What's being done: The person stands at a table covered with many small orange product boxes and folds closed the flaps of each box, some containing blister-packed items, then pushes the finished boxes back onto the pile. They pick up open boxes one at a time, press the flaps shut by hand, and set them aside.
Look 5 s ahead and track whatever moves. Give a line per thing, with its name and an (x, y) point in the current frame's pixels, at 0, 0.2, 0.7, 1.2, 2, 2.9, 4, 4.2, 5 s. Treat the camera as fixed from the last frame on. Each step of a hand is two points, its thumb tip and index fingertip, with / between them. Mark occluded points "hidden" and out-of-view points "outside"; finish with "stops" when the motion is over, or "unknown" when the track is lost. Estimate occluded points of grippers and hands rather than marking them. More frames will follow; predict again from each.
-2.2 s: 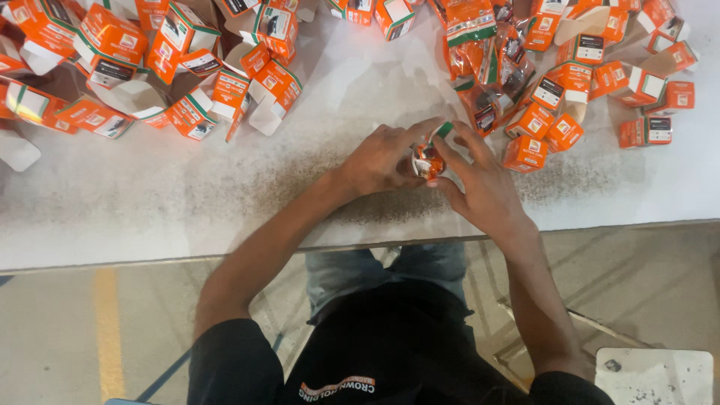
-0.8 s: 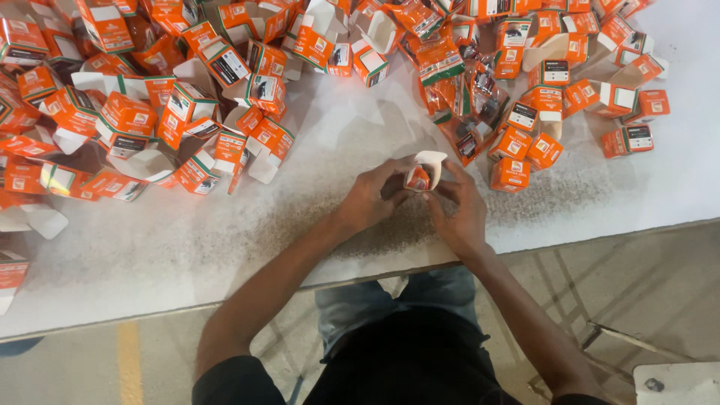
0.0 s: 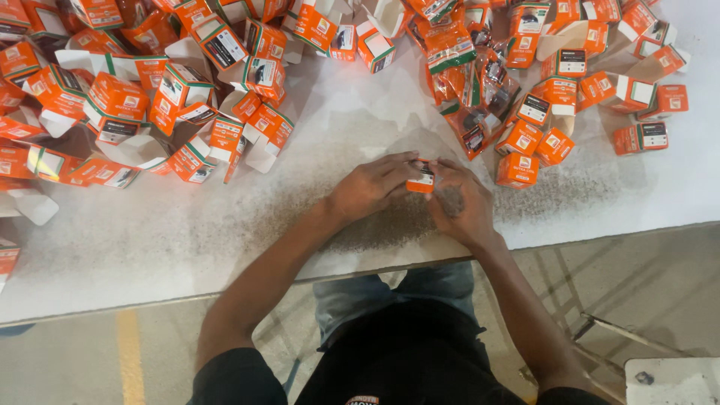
small orange box: (420, 178) (421, 176) (420, 177) (423, 177) (506, 147) (537, 134) (573, 107) stops
small orange box: hidden hidden hidden hidden hidden (513, 35) (381, 155) (393, 164) (405, 169)
orange and clear plastic packet: (474, 130) (474, 130) (474, 130) (474, 130) hidden hidden (438, 178) (432, 172) (412, 170)
left hand: (408, 193)/(413, 178) (410, 198)/(418, 177) (407, 198)/(409, 186) (406, 200)/(406, 189) (421, 174)/(434, 154) (508, 46)/(512, 19) (398, 184)/(382, 128) (404, 194)/(393, 137) (412, 198)/(395, 143)
right hand: (429, 193)/(439, 182) (428, 191)/(431, 171) (425, 196)/(422, 183) (429, 197)/(424, 185) (483, 165)/(492, 133) (513, 145)/(525, 115) (430, 175)/(427, 157) (436, 177)/(445, 149) (424, 193)/(410, 165)

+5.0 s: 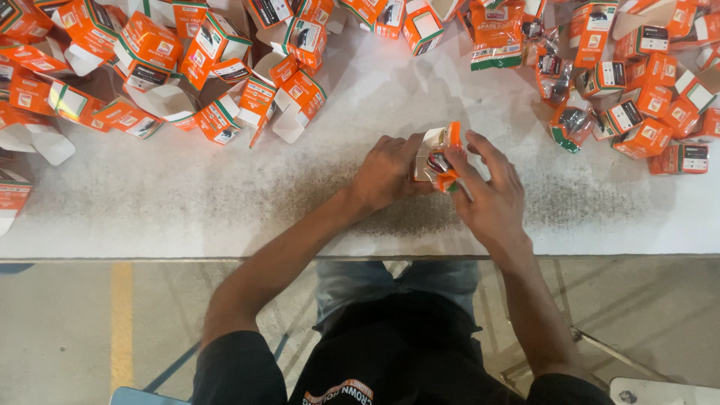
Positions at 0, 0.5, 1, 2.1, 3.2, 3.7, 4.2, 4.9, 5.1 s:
small orange box: (432, 160) (433, 166) (428, 167) (429, 160) (436, 160) (433, 168) (433, 170) (436, 169) (487, 189)
orange and clear plastic packet: (447, 161) (433, 171) (428, 171) (425, 166) hidden hidden hidden hidden hidden
left hand: (434, 190)/(425, 132) (441, 197)/(430, 141) (435, 192)/(434, 138) (422, 184)/(414, 132) (410, 185)/(428, 150) (412, 188)/(427, 178) (413, 189)/(430, 170) stops
right hand: (449, 187)/(441, 156) (442, 190)/(442, 165) (441, 171)/(449, 162) (418, 206)/(429, 165) (427, 186)/(437, 158) (438, 186)/(451, 183) (436, 187)/(438, 171) (440, 199)/(445, 189) (480, 197)/(488, 185)

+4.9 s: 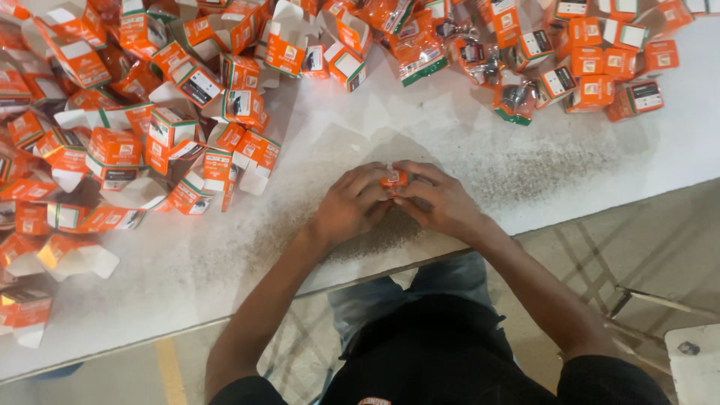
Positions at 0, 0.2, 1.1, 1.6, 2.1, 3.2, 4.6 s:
small orange box: (394, 180) (451, 182) (572, 119) stops
small orange box: hidden hidden hidden (405, 167) (410, 173) (407, 153) (358, 124)
orange and clear plastic packet: (477, 60) (477, 60) (467, 170) (483, 169) (430, 173) (400, 163) hidden
left hand: (387, 204)/(394, 185) (386, 202)/(391, 181) (374, 39)/outside (391, 176)/(399, 130) (425, 197)/(408, 138) (415, 180)/(401, 141) (363, 149)/(346, 117)
right hand: (414, 204)/(415, 193) (453, 190)/(455, 177) (471, 167)/(475, 153) (490, 168)/(493, 153) (446, 173)/(452, 163) (404, 182)/(402, 151) (371, 156)/(361, 123)

